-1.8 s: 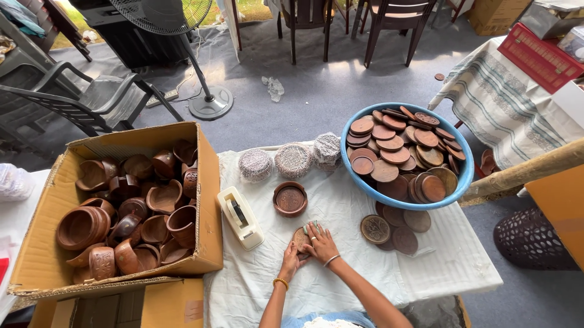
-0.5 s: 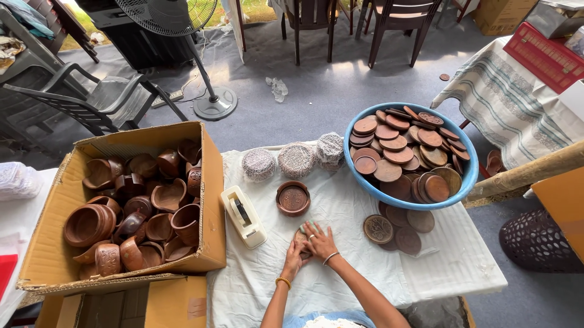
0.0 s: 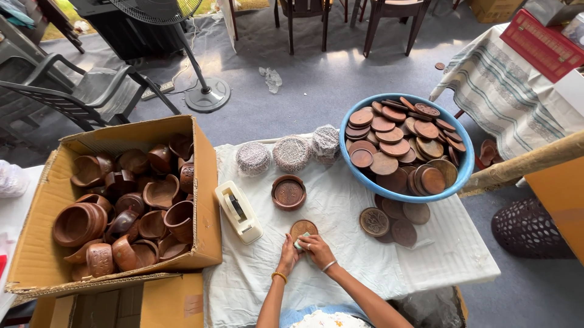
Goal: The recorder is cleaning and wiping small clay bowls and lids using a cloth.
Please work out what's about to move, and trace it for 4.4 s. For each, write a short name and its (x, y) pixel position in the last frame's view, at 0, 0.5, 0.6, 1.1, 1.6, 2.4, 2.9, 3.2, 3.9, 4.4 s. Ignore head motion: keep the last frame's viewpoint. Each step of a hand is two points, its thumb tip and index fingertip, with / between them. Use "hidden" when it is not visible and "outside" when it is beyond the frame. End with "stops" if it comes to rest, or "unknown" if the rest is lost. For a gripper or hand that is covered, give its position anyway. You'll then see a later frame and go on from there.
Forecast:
small pale wiping cloth: (301, 242) (299, 227) (297, 232) (297, 225) (301, 233) (297, 232) (296, 229) (298, 230) (302, 227) (308, 224)
left hand: (288, 232)/(301, 231) (285, 231)/(304, 230) (285, 232)/(302, 229) (285, 230)/(297, 227) (292, 231)/(298, 228) (306, 242)/(294, 225) stops
right hand: (307, 248)/(298, 238) (304, 228)/(300, 226) (302, 235)/(296, 229) (291, 242)/(290, 220) (304, 246)/(294, 236) (303, 235)/(294, 229) (300, 239)/(291, 232) (295, 244)/(291, 230) (295, 243)/(294, 224) (296, 236)/(309, 217)

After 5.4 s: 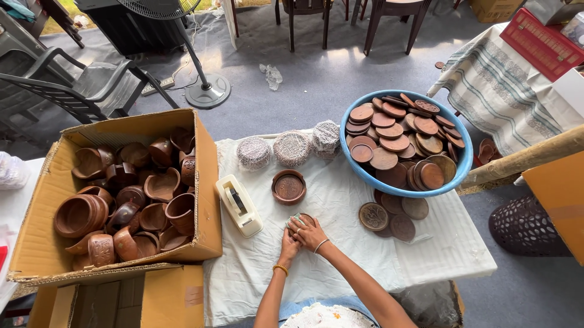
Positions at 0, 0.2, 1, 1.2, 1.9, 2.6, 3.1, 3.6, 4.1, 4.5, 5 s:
small pale wiping cloth: (295, 222) (304, 216) (313, 218) (306, 229) (304, 226) (305, 219) (303, 217) (309, 217) (300, 219) stops
left hand: (304, 238)/(294, 219) (305, 235)/(294, 218) (294, 227)/(292, 218) (289, 227)/(288, 218) (290, 227)/(290, 218) (289, 222)/(292, 216) (287, 220)/(292, 216) (287, 220)/(293, 216) (289, 215)/(297, 219) (286, 218)/(298, 219) (282, 215)/(299, 218)
right hand: (293, 236)/(287, 222) (292, 229)/(298, 210) (301, 235)/(307, 213) (295, 250)/(300, 225) (295, 244)/(297, 222) (297, 240)/(301, 217) (298, 236)/(297, 216) (301, 233)/(305, 213) (292, 241)/(293, 215) (304, 236)/(294, 223) (303, 236)/(293, 221)

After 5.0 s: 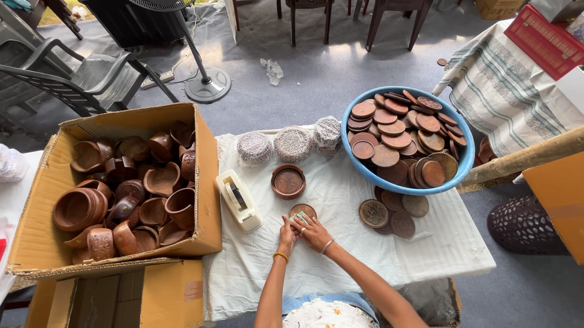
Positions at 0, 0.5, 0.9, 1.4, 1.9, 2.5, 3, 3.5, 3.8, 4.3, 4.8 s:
right hand: (303, 234)/(293, 219) (293, 229)/(288, 213) (299, 234)/(292, 219) (300, 234)/(293, 225) (303, 233)/(291, 221) (291, 226)/(297, 206) (292, 235)/(289, 214) (294, 230)/(298, 207) (290, 230)/(296, 206) (301, 236)/(300, 213) (292, 237)/(289, 217)

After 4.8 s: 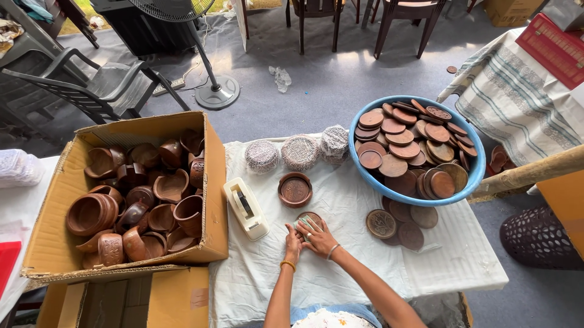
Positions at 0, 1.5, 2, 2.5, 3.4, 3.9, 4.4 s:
small pale wiping cloth: (305, 224) (315, 225) (302, 221) (311, 214) (302, 218) (310, 216) (308, 221)
left hand: (285, 220)/(306, 224) (285, 223)/(305, 223) (286, 221)/(307, 224) (311, 229)/(308, 222) (304, 235)/(306, 228) (314, 237)/(308, 226) (311, 234)/(309, 229)
right hand: (301, 243)/(297, 223) (309, 247)/(306, 225) (300, 237)/(296, 218) (318, 223)/(314, 208) (307, 229)/(296, 219) (317, 222)/(314, 211) (310, 226)/(303, 215)

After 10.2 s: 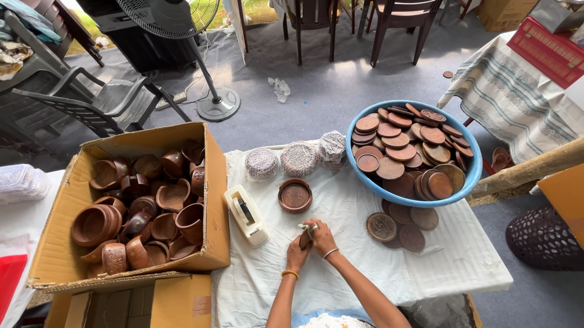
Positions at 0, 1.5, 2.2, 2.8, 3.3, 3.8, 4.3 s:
right hand: (308, 231)/(302, 222) (308, 238)/(306, 224) (312, 233)/(306, 226) (307, 239)/(296, 233) (310, 230)/(306, 228) (311, 237)/(304, 230) (315, 229)/(311, 225)

